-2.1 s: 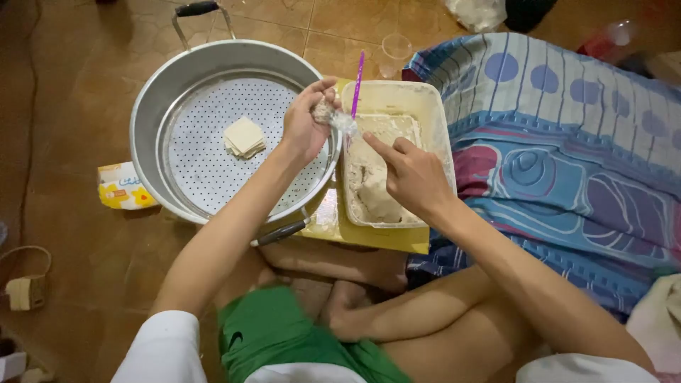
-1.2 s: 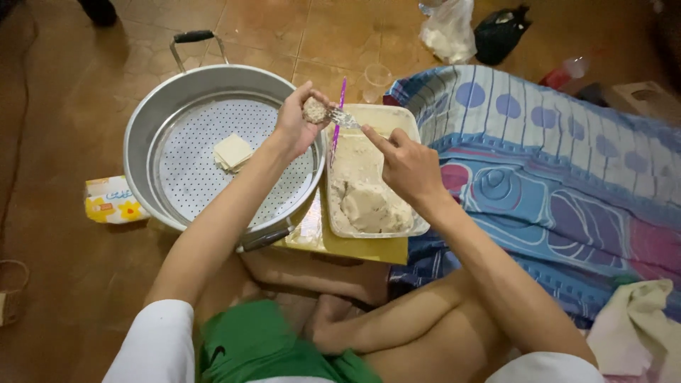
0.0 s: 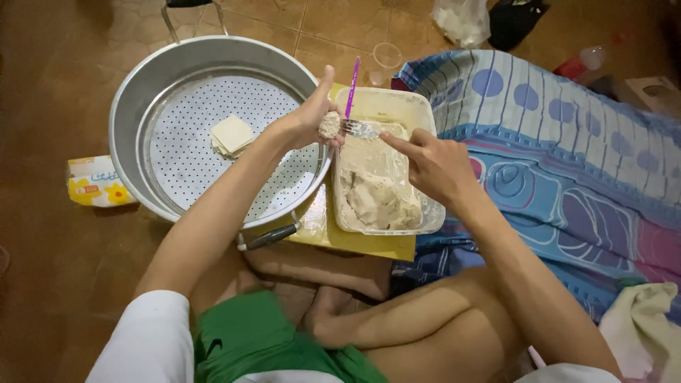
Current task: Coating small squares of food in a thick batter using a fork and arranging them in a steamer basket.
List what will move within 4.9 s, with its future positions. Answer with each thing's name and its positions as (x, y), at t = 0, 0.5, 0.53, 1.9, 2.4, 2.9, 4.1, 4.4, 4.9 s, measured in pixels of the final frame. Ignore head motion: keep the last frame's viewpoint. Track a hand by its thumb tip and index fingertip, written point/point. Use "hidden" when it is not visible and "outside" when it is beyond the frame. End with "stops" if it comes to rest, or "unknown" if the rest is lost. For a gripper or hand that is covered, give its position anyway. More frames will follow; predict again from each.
metal fork: (363, 130) (353, 138) (354, 138) (364, 127) (371, 109) (351, 122) (353, 115) (354, 115) (362, 115)
filled dumpling: (330, 124) (324, 138) (324, 138) (333, 105) (341, 100) (331, 102) (329, 98) (327, 97) (334, 99)
left hand: (330, 66)/(341, 121) (342, 82)/(345, 112) (343, 82)/(347, 121) (337, 82)/(350, 96) (342, 85)/(364, 82) (326, 74)/(333, 92) (321, 67)/(329, 85) (318, 67)/(329, 83) (332, 70)/(355, 86)
right hand: (420, 154)/(381, 135) (411, 156)/(372, 141) (413, 156)/(373, 141) (410, 149)/(379, 136) (424, 142)/(391, 120) (391, 160)/(366, 137) (392, 155)/(371, 128) (394, 155)/(370, 130) (411, 151)/(382, 125)

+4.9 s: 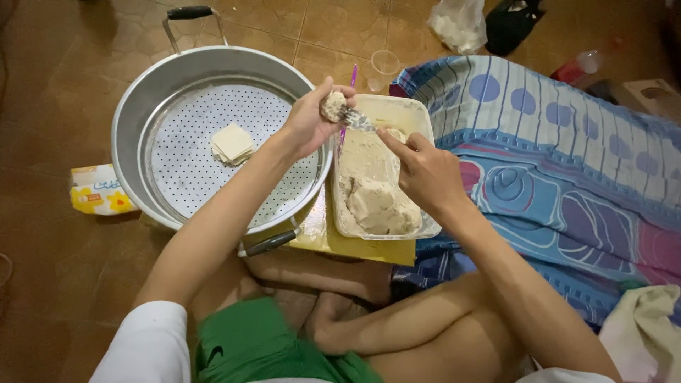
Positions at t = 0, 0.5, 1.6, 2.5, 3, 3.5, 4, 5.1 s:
metal fork: (361, 122) (354, 141) (351, 149) (354, 152) (360, 143) (358, 132) (366, 120) (343, 130)
filled dumpling: (333, 106) (326, 132) (316, 153) (316, 156) (318, 153) (328, 116) (337, 109) (328, 112)
left hand: (330, 79)/(354, 94) (329, 75)/(352, 127) (339, 96)/(325, 171) (343, 101)/(325, 177) (338, 95)/(331, 174) (330, 100)/(349, 104) (329, 76)/(358, 92) (329, 97)/(337, 103)
right hand: (410, 157)/(380, 132) (413, 164)/(373, 144) (411, 159)/(369, 152) (412, 162)/(373, 157) (417, 157)/(379, 147) (409, 155)/(376, 141) (415, 151)/(384, 131) (383, 165)/(360, 145)

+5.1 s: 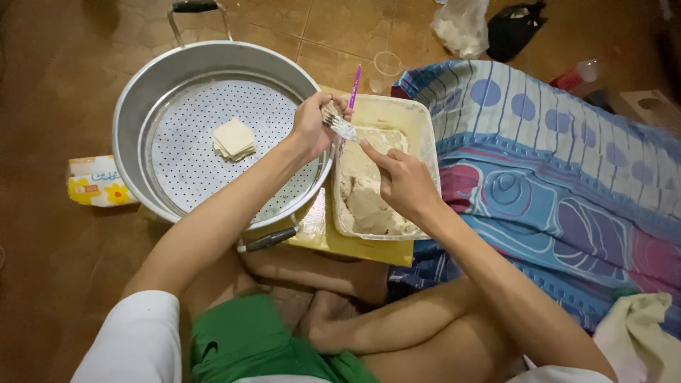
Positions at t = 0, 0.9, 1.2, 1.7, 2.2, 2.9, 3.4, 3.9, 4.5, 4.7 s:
metal fork: (345, 129) (356, 120) (343, 131) (346, 133) (376, 120) (392, 112) (395, 114) (395, 116) stops
filled dumpling: (330, 111) (323, 107) (326, 116) (324, 114) (313, 105) (314, 140) stops
left hand: (331, 96)/(339, 102) (311, 75)/(327, 92) (314, 77)/(329, 103) (314, 76)/(333, 101) (319, 87)/(323, 88) (321, 142)/(320, 139) (297, 151)/(314, 122) (314, 148)/(316, 129) (315, 141)/(311, 133) (318, 148)/(313, 132)
right hand: (384, 164)/(361, 144) (397, 155)/(374, 131) (383, 166)/(359, 145) (387, 169)/(363, 143) (405, 150)/(386, 126) (425, 144)/(409, 123) (427, 145)/(411, 125) (427, 147)/(412, 128) stops

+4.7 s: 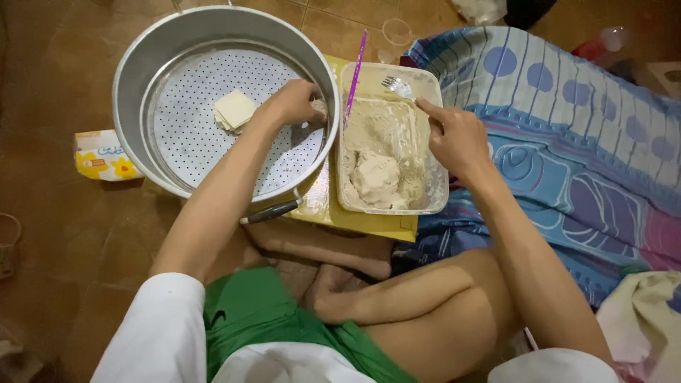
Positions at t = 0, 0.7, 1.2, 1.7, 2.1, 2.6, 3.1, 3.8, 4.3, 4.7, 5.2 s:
metal fork: (401, 89) (402, 95) (403, 95) (403, 96) (402, 96) (402, 95) (401, 102) (388, 125) (386, 144) stops
square dumpling wrapper: (235, 109) (235, 109) (235, 109) (235, 109) (235, 109) (235, 109) (238, 102) (242, 93) (296, 81) (270, 96) (242, 111)
left hand: (323, 119)/(317, 103) (307, 136)/(318, 105) (315, 121)/(308, 103) (317, 115)/(321, 96) (315, 119)/(316, 100) (301, 118)/(310, 93) (266, 122)/(252, 106) (245, 76)/(248, 81) (299, 66)/(305, 73) (255, 115)/(247, 112) (243, 127)/(244, 106)
right hand: (436, 118)/(418, 100) (435, 123)/(419, 106) (435, 123)/(420, 107) (435, 124)/(419, 107) (434, 123)/(418, 106) (435, 124)/(419, 107) (435, 126)/(418, 111) (422, 138)/(405, 131) (422, 149)/(404, 148) stops

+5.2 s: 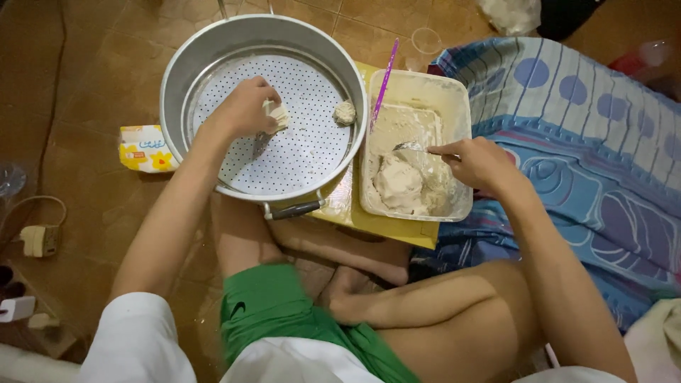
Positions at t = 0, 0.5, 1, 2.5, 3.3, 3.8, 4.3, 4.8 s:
square dumpling wrapper: (276, 112) (274, 115) (273, 110) (263, 97) (347, 88) (349, 94) (350, 99) (351, 99)
left hand: (275, 127)/(277, 107) (276, 120)/(276, 106) (275, 118)/(276, 102) (261, 81)/(263, 72) (346, 72)/(344, 75) (352, 99)/(361, 73) stops
right hand: (445, 159)/(432, 153) (445, 158)/(431, 153) (446, 157)/(431, 153) (445, 157)/(426, 152) (439, 162)/(420, 158) (435, 157)/(415, 153) (444, 163)/(423, 159) (433, 164)/(416, 154)

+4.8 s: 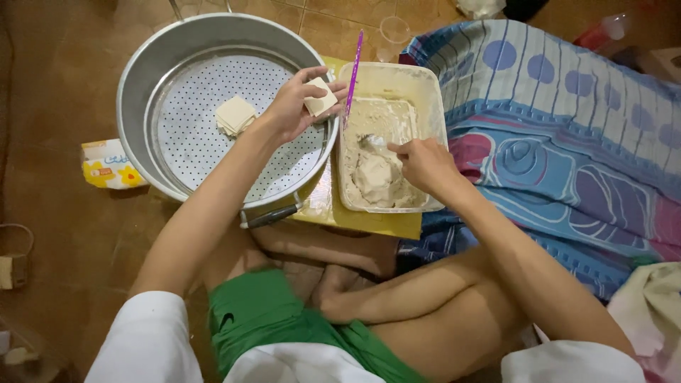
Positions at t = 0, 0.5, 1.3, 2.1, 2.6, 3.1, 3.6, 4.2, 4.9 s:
metal fork: (377, 143) (371, 115) (358, 115) (367, 111) (367, 113) (373, 113) (374, 111) (378, 101) (375, 102)
square dumpling wrapper: (319, 97) (332, 106) (328, 102) (237, 105) (241, 113) (239, 111) (229, 93) (268, 74) (245, 117)
left hand: (325, 95)/(328, 70) (325, 75)/(346, 80) (318, 121)/(335, 66) (230, 111)/(237, 95) (239, 115)/(232, 109) (244, 122)/(238, 109) (221, 82)/(225, 81) (260, 62)/(266, 64) (238, 113)/(246, 97)
right hand: (409, 156)/(392, 147) (406, 138)/(390, 120) (388, 132)/(373, 118) (394, 126)/(381, 115) (397, 131)/(383, 118) (403, 126)/(390, 113) (403, 125)/(390, 113) (406, 121)/(396, 102) (405, 123)/(393, 105)

